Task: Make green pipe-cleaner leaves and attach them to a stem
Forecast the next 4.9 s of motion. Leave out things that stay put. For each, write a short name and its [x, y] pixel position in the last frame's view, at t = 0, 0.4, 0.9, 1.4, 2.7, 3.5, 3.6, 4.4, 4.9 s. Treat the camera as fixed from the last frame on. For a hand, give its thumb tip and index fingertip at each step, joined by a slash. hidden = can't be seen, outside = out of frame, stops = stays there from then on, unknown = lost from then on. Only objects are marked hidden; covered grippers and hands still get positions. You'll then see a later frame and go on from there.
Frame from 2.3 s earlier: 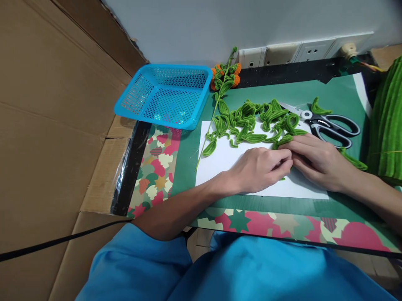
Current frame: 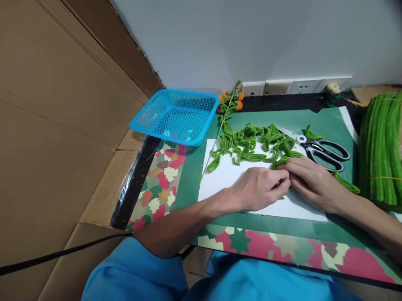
green pipe-cleaner strip: hidden hidden [279, 164] [286, 161] [299, 161] [294, 162] [295, 161] [285, 166] [286, 166]
left hand: [290, 184]/[279, 193] [287, 184]/[279, 192] [287, 182]/[275, 190] [286, 176]/[284, 181] [289, 169]/[285, 165] [291, 177]/[278, 188] [290, 177]/[277, 187] [286, 170]/[277, 184] [284, 169]/[271, 183]
right hand: [285, 175]/[282, 180] [286, 173]/[284, 181] [289, 167]/[279, 166] [295, 163]/[287, 160] [325, 157]/[329, 159] [296, 159]/[290, 158] [295, 159]/[290, 158] [285, 167]/[291, 178] [286, 173]/[289, 183]

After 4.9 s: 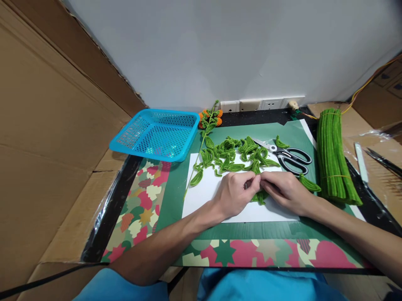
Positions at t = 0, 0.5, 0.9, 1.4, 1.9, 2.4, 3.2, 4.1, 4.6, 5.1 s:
left hand: [260, 179]/[251, 193] [262, 179]/[253, 193] [260, 179]/[251, 191] [260, 179]/[250, 191] [260, 183]/[253, 194] [262, 185]/[256, 197] [262, 188]/[257, 198] stops
right hand: [262, 183]/[267, 192] [263, 180]/[256, 180] [264, 180]/[255, 176] [264, 180]/[255, 175] [265, 181]/[257, 180] [264, 182]/[259, 184] [264, 182]/[259, 186] stops

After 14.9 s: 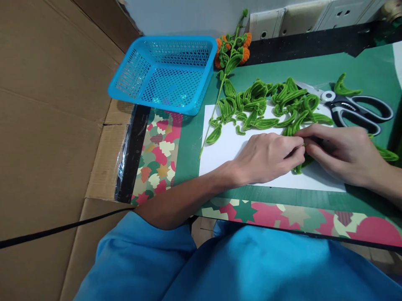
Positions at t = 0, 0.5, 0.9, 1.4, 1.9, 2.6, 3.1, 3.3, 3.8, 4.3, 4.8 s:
green pipe-cleaner leaf: [300, 166] [300, 166] [300, 166] [300, 166] [300, 166] [300, 166] [300, 166] [300, 166] [300, 166] [300, 166] [294, 155]
left hand: [304, 149]/[290, 162] [304, 149]/[292, 161] [305, 149]/[291, 161] [305, 149]/[292, 161] [302, 148]/[289, 160] [291, 138]/[275, 151] [289, 138]/[273, 150] [290, 138]/[272, 151] [291, 139]/[276, 152] [290, 140]/[282, 151] [296, 160]/[290, 156]
right hand: [305, 144]/[294, 143] [307, 144]/[295, 144] [306, 143]/[296, 143] [307, 144]/[296, 143] [303, 143]/[292, 143] [296, 133]/[286, 136] [293, 134]/[285, 136] [293, 133]/[284, 136] [297, 131]/[285, 132] [304, 119]/[295, 117] [346, 106]/[329, 99]

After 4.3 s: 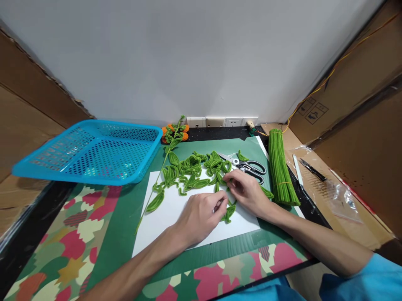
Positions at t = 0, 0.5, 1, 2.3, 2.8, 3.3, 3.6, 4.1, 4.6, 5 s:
green pipe-cleaner leaf: [229, 213] [228, 214] [226, 197] [230, 199] [230, 197] [230, 200] [220, 191] [223, 188] stops
left hand: [225, 201]/[222, 211] [233, 217]/[229, 214] [223, 188]/[223, 190] [213, 185]/[215, 185] [215, 191]/[220, 196] [228, 197]/[229, 197] [219, 184]/[222, 198] [226, 189]/[223, 205] [227, 187]/[226, 195] [224, 184]/[224, 186]
right hand: [230, 184]/[223, 184] [240, 180]/[230, 177] [260, 171]/[257, 172] [233, 205]/[231, 199] [236, 202]/[234, 202] [232, 191]/[232, 192] [226, 188]/[222, 182] [228, 195]/[223, 183] [230, 194]/[225, 182] [227, 198]/[219, 192]

